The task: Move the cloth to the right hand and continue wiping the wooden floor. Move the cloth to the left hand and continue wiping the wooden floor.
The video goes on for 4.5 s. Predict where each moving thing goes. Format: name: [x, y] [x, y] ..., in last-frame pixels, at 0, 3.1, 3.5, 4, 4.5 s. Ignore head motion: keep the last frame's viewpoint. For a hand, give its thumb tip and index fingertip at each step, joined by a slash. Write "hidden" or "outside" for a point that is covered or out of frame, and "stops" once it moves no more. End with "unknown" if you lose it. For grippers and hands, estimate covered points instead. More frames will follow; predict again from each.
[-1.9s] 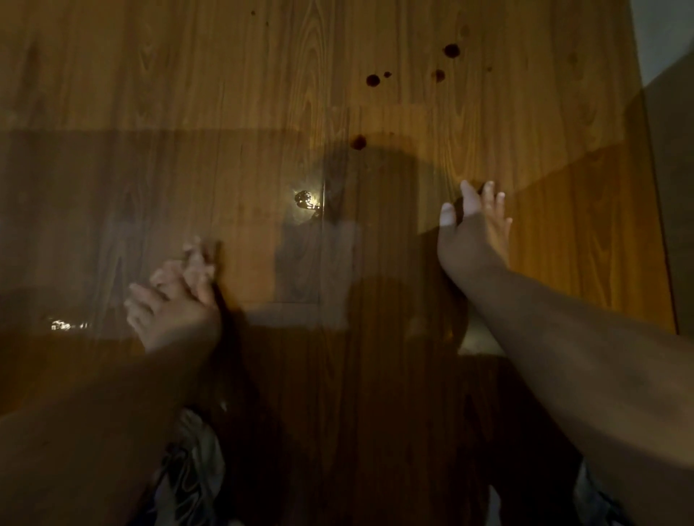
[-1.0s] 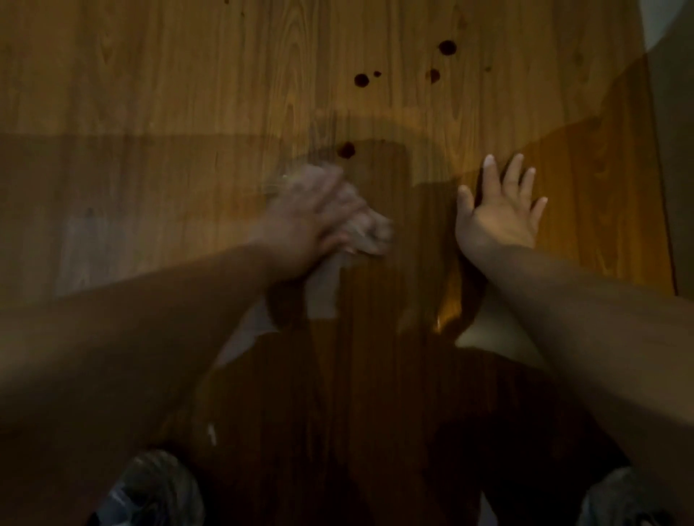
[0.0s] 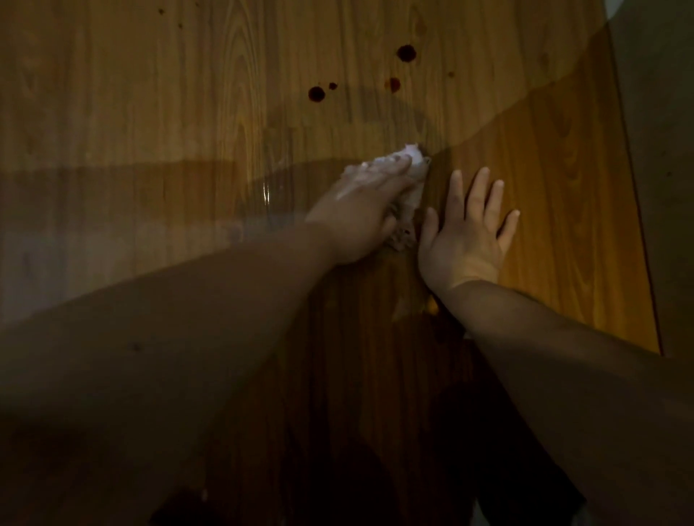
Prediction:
stained white cloth: [399, 187] [195, 337] [166, 257] outside outside
left hand: [392, 209]/[411, 159] outside outside outside outside
right hand: [431, 210]/[459, 173] [173, 382]/[201, 335] [171, 290]/[164, 240] outside [132, 303]/[138, 253]

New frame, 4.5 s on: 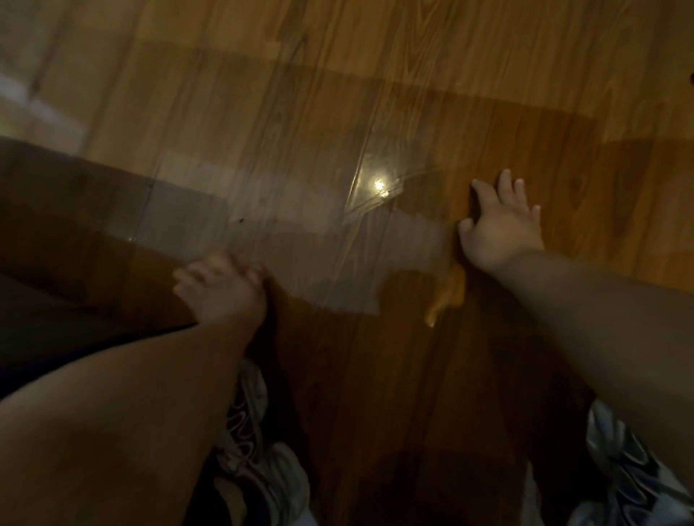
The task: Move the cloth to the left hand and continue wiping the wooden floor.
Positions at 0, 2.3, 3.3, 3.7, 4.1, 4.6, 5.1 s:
stained white cloth: [222, 268] [465, 140] [505, 225] [505, 187] [395, 78] [394, 89] [339, 58]
left hand: [247, 273]/[212, 259] [455, 178]/[475, 143] [491, 203]/[509, 204] [500, 135]/[467, 137] [384, 75]/[380, 72] [432, 130]/[428, 107] [375, 71]/[364, 57]
right hand: [463, 215]/[477, 176] [531, 181]/[545, 146] [545, 230]/[530, 237] [540, 173]/[510, 157] [526, 122]/[517, 119] [522, 96]/[532, 47] [510, 58]/[522, 23]

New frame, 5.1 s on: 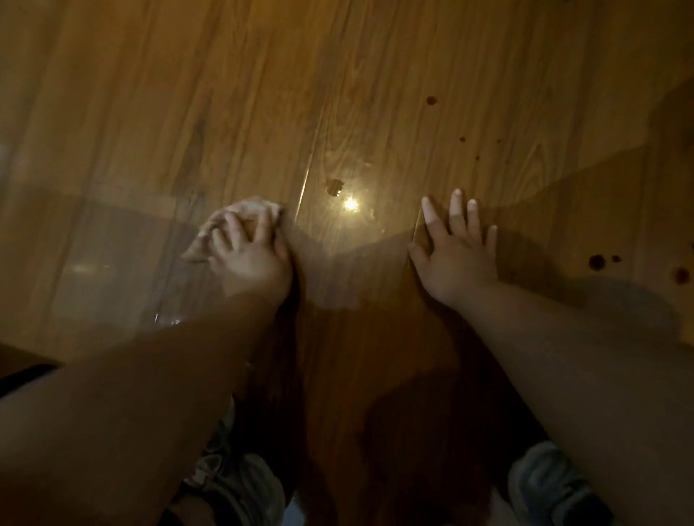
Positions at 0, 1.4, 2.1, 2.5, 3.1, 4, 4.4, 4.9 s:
stained white cloth: [236, 226] [423, 258] [437, 220] [370, 245] [364, 183] [478, 67] [322, 130] [284, 138]
left hand: [277, 237]/[269, 214] [411, 294]/[445, 274] [434, 227]/[444, 208] [301, 221]/[272, 155] [293, 232]/[263, 154] [293, 229]/[260, 153] [295, 228]/[252, 157] [296, 225]/[255, 154]
right hand: [414, 236]/[425, 195] [489, 223]/[499, 190] [499, 219]/[505, 184] [348, 278]/[329, 234] [342, 205]/[315, 172] [455, 80]/[467, 46] [327, 147]/[301, 114] [287, 134]/[254, 114]

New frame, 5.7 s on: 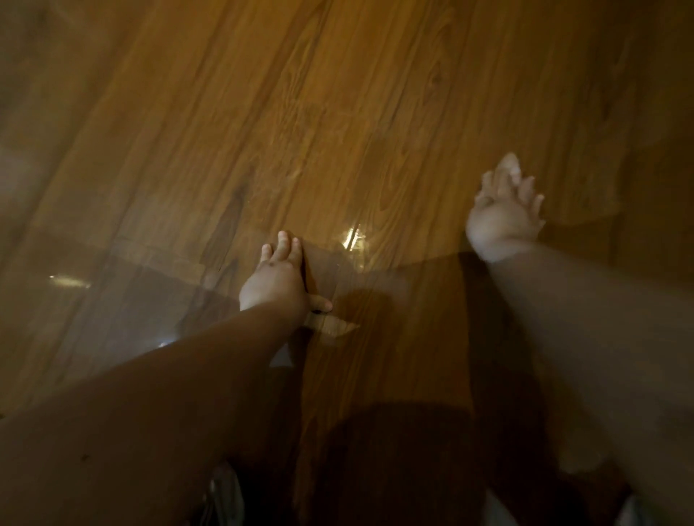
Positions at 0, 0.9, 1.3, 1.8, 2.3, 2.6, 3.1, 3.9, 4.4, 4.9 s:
stained white cloth: [507, 184] [460, 410] outside [572, 436] [665, 469] [620, 486] [622, 426] [641, 335] [624, 325] outside
left hand: [326, 305]/[292, 231] [373, 370]/[357, 313] [414, 403]/[397, 337] [442, 394]/[448, 342] [452, 424]/[457, 368] [488, 444]/[477, 389] [527, 388]/[551, 308] [521, 324]/[537, 233] [509, 316]/[539, 236] [492, 304]/[536, 236]
right hand: [481, 193]/[495, 168] [425, 442]/[415, 377] outside [548, 452]/[547, 399] [627, 481]/[620, 436] [603, 512]/[586, 454] [595, 444]/[601, 387] [619, 362]/[608, 314] [600, 345]/[586, 304] outside

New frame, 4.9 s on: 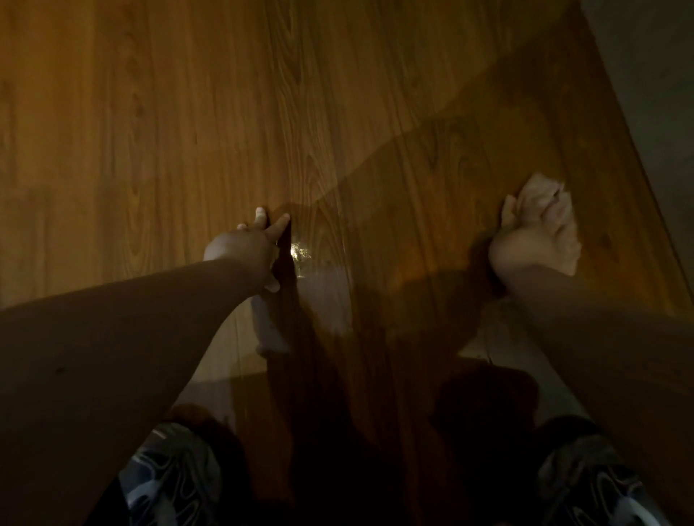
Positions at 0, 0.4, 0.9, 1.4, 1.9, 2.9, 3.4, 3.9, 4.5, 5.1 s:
stained white cloth: [544, 217] [365, 234] [331, 217] [451, 182] [478, 164] [344, 336] [507, 310] [676, 283] [650, 228] [602, 186]
left hand: [269, 289]/[283, 211] [270, 289]/[263, 204] [274, 289]/[263, 201] [274, 290]/[262, 201] [274, 290]/[261, 201] [276, 282]/[265, 228] [377, 314]/[380, 257] [361, 273]/[344, 211] [338, 255]/[314, 175] [333, 254]/[313, 178]
right hand: [506, 213]/[538, 192] [363, 257]/[340, 227] [312, 243]/[299, 205] [420, 198]/[421, 174] [446, 175]/[464, 145] [346, 367]/[316, 332] unknown

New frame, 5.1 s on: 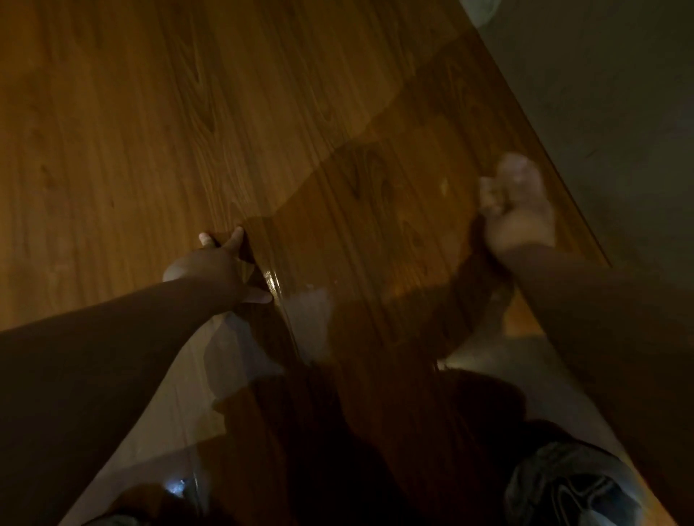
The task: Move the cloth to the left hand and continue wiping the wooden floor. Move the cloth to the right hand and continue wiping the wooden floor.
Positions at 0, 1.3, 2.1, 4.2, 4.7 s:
stained white cloth: [517, 190] [513, 221] [496, 367] hidden [240, 189]
left hand: [269, 298]/[239, 223] [273, 301]/[274, 254] [475, 335]/[474, 350] [209, 219]/[198, 153] [187, 149]/[187, 131]
right hand: [488, 196]/[500, 175] [484, 231]/[497, 209] [512, 322]/[475, 341] unknown

